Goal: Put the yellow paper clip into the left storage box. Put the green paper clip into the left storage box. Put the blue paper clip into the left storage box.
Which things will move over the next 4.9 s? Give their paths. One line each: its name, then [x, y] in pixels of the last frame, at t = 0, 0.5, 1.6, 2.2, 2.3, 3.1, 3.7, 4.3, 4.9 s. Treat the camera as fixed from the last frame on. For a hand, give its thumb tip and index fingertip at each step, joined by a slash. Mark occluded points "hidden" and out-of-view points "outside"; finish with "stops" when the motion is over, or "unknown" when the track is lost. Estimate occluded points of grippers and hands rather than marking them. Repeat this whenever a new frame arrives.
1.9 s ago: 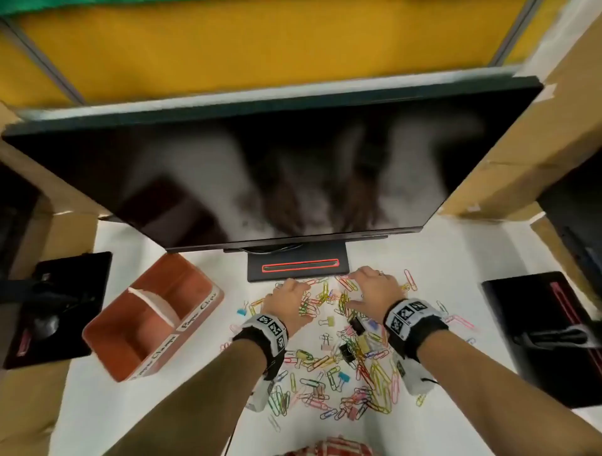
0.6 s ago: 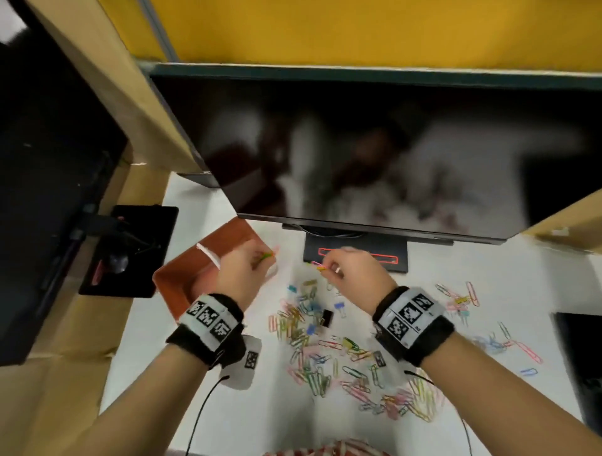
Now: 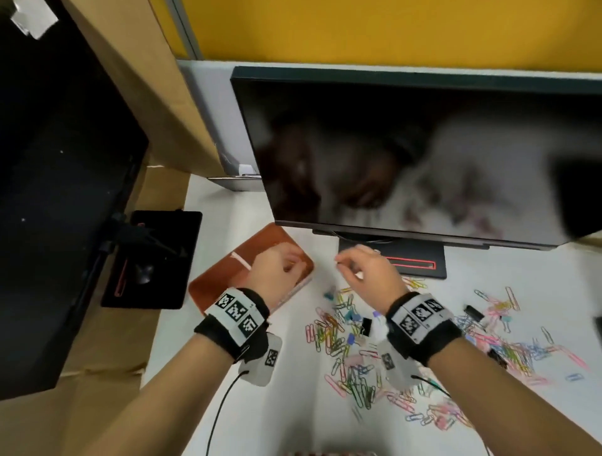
bunch of yellow and orange paper clips: [300, 257] [286, 253] [286, 253] [286, 253] [286, 253] [286, 253] hidden hidden hidden
bunch of green and yellow paper clips: hidden hidden hidden [398, 297] [396, 296] [391, 294] [289, 243] hidden hidden
bunch of orange and pink paper clips: hidden hidden [425, 307] [426, 295] [420, 295] [410, 302] [331, 268] hidden hidden
left hand: [301, 261]/[302, 252] [384, 295]/[370, 274] [377, 296]/[381, 293] [399, 298]/[396, 290] [395, 297]/[391, 290] [388, 293]/[387, 291] [291, 253]/[290, 250] [321, 262]/[322, 258] [358, 299]/[352, 282]
right hand: [340, 266]/[334, 262] [439, 316]/[429, 286] [433, 312]/[428, 307] [428, 300]/[423, 280] [419, 302]/[414, 280] [415, 304]/[416, 302] [338, 271]/[341, 269] [377, 271]/[373, 270] [413, 306]/[409, 277]

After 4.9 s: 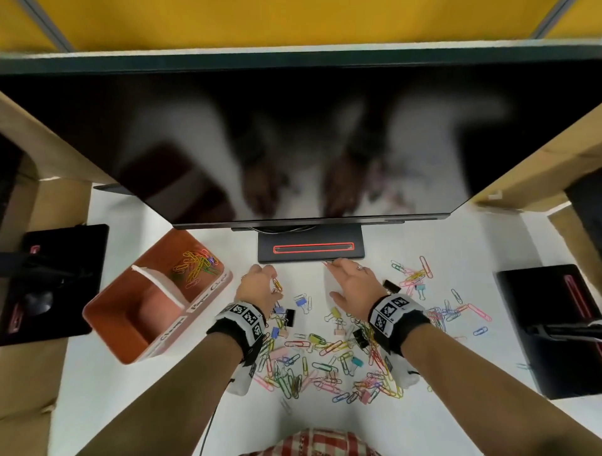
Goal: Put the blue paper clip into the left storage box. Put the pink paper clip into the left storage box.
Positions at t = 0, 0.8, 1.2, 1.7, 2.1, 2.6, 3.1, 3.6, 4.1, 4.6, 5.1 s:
small bunch of colored paper clips: [277, 285] [285, 292] [274, 280] [259, 297] [263, 306] [263, 301] [187, 264] hidden hidden hidden hidden
pink paper clip: hidden [315, 295] [314, 295] [319, 303] [309, 301] [312, 296] [224, 260] hidden hidden hidden hidden
bunch of yellow paper clips: hidden hidden hidden hidden hidden hidden hidden hidden hidden [255, 323] [270, 308]
left hand: [280, 292]/[275, 276] [282, 288]/[283, 287] [269, 279]/[271, 277] [262, 307]/[260, 288] [264, 307]/[263, 299] [263, 298]/[262, 296] [188, 272]/[183, 265] [221, 314]/[223, 299] [246, 351]/[251, 310] [245, 326]/[247, 312] [237, 317]/[238, 312]
right hand: [333, 290]/[328, 262] [329, 288]/[325, 288] [315, 293]/[313, 283] [323, 300]/[317, 293] [307, 302]/[300, 294] [315, 294]/[316, 294] [227, 262]/[227, 258] [263, 299]/[258, 295] [302, 302]/[296, 291] [256, 329]/[256, 312] [274, 307]/[273, 305]

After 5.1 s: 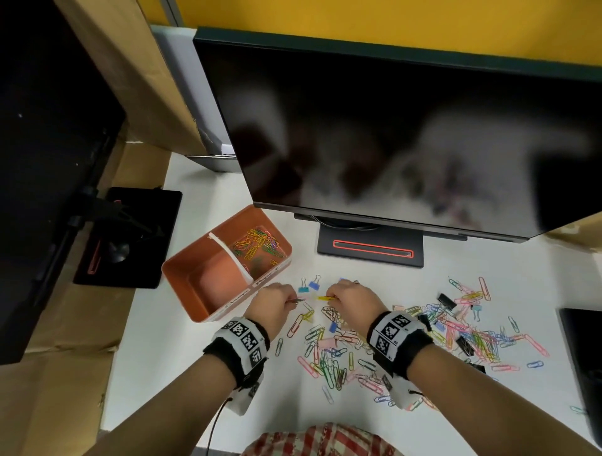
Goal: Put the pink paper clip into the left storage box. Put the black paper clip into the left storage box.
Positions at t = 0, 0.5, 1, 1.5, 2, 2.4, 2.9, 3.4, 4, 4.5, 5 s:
bunch of red and pink paper clips: [298, 300] [248, 231] hidden hidden hidden hidden hidden hidden hidden hidden hidden
bunch of yellow paper clips: [325, 298] [263, 241] hidden hidden hidden hidden hidden hidden hidden hidden hidden
bunch of mixed colored paper clips: hidden hidden hidden hidden [303, 318] [314, 316] [314, 318] [256, 242] hidden hidden hidden
bunch of green and yellow paper clips: hidden hidden hidden hidden hidden [328, 316] [330, 316] [267, 234] hidden hidden hidden
bunch of mixed colored paper clips: hidden hidden hidden hidden hidden hidden hidden hidden hidden [362, 350] [359, 338]
left hand: [294, 300]/[294, 295] [251, 238]/[247, 219] [286, 358]/[270, 347] [284, 336]/[277, 324] [310, 345]/[305, 304] [310, 320]/[309, 312] [307, 317]/[308, 310] [266, 247]/[262, 240] [319, 366]/[316, 317] [312, 344]/[310, 323] [322, 343]/[317, 328]
right hand: [331, 298]/[328, 296] [268, 238]/[267, 223] [347, 337]/[338, 331] [357, 328]/[340, 313] [342, 314]/[324, 306] [336, 313]/[332, 312] [343, 316]/[334, 315] [277, 244]/[273, 240] [357, 376]/[353, 344] [361, 362]/[359, 337] [351, 354]/[359, 317]

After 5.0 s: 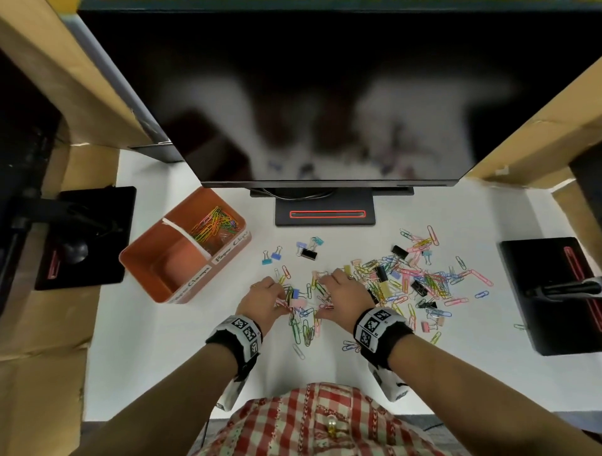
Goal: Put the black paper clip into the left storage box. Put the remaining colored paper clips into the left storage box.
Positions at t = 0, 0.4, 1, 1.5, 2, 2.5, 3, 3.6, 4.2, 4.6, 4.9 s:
bunch of pink and green paper clips: [284, 302] [286, 301] [280, 286] [289, 293] [284, 286] [284, 284] [199, 213] hidden hidden hidden hidden
bunch of mixed colored paper clips: [323, 297] [315, 293] [318, 278] [317, 277] [314, 278] [320, 282] [209, 207] hidden hidden hidden hidden
bunch of yellow and green paper clips: hidden hidden hidden hidden hidden hidden hidden [265, 310] [276, 259] stops
left hand: [289, 308]/[283, 296] [284, 298]/[281, 294] [276, 287]/[282, 275] [290, 290]/[284, 288] [280, 283]/[277, 285] [282, 280]/[284, 277] [204, 218]/[196, 205] [268, 311]/[270, 304] [278, 267]/[277, 253] [275, 260]/[273, 252] [275, 259]/[274, 253]
right hand: [316, 312]/[321, 279] [324, 294]/[321, 290] [323, 288]/[316, 279] [314, 282]/[315, 267] [317, 276]/[315, 272] [323, 277]/[321, 279] [209, 214]/[210, 201] [301, 268]/[293, 269] [291, 259]/[286, 245] [291, 264]/[290, 266] [301, 272]/[297, 266]

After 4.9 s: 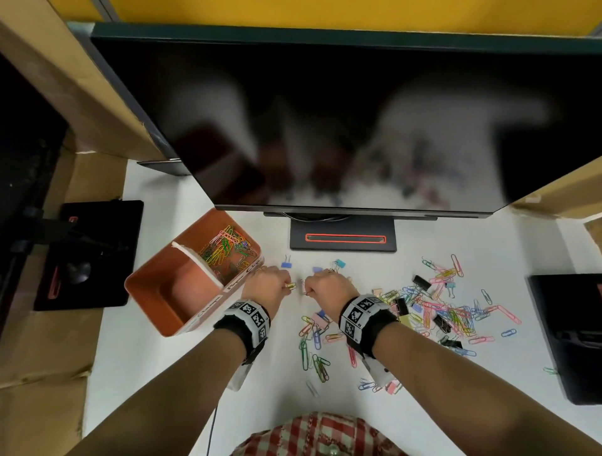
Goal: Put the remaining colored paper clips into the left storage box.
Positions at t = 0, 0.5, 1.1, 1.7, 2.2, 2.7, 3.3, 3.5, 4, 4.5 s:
bunch of yellow and green paper clips: [290, 285] [293, 289] [295, 308] [304, 331] [300, 327] [226, 241] hidden hidden hidden hidden
bunch of pink and white paper clips: [306, 291] [303, 282] [314, 292] [332, 331] [334, 330] [246, 252] hidden hidden hidden hidden
bunch of orange and yellow paper clips: hidden hidden hidden hidden hidden hidden hidden hidden [352, 304] [368, 285]
left hand: [288, 285]/[287, 277] [285, 283]/[284, 281] [291, 304]/[293, 298] [308, 339]/[304, 323] [301, 326]/[294, 321] [233, 244]/[225, 246] [292, 283]/[286, 278] [325, 323]/[312, 315] [313, 318]/[311, 317] [304, 275]/[303, 264]
right hand: [316, 300]/[312, 293] [305, 281]/[303, 272] [318, 292]/[312, 288] [336, 330]/[335, 324] [341, 333]/[338, 326] [255, 253]/[254, 254] [340, 272]/[331, 270] [362, 295]/[354, 285] [352, 307]/[350, 300] [374, 289]/[365, 284]

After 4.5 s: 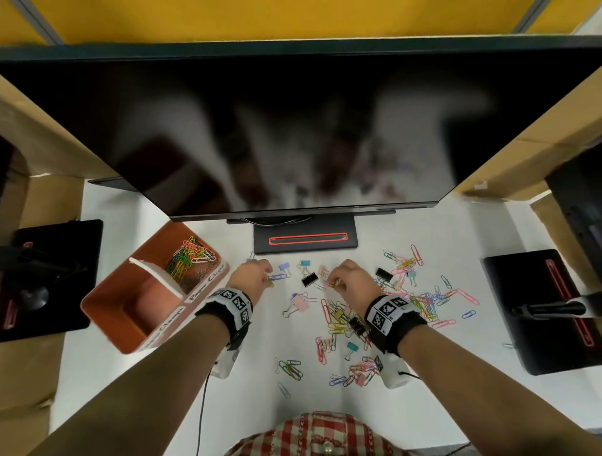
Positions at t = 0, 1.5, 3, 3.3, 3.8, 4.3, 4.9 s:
bunch of blue and yellow paper clips: [276, 276] [312, 308] [322, 285] [308, 279] [279, 265] [171, 252] hidden
bunch of orange and yellow paper clips: [333, 282] [358, 302] [358, 271] [350, 275] [312, 260] [182, 241] hidden
left hand: [270, 278]/[270, 268] [310, 305]/[307, 302] [318, 283]/[318, 279] [305, 286]/[311, 276] [280, 272]/[281, 265] [176, 253]/[170, 241] [279, 362]/[287, 328]
right hand: [339, 286]/[330, 281] [364, 310]/[362, 309] [357, 269]/[362, 275] [354, 274]/[353, 274] [316, 260]/[314, 259] [184, 247]/[181, 234] [354, 356]/[345, 343]

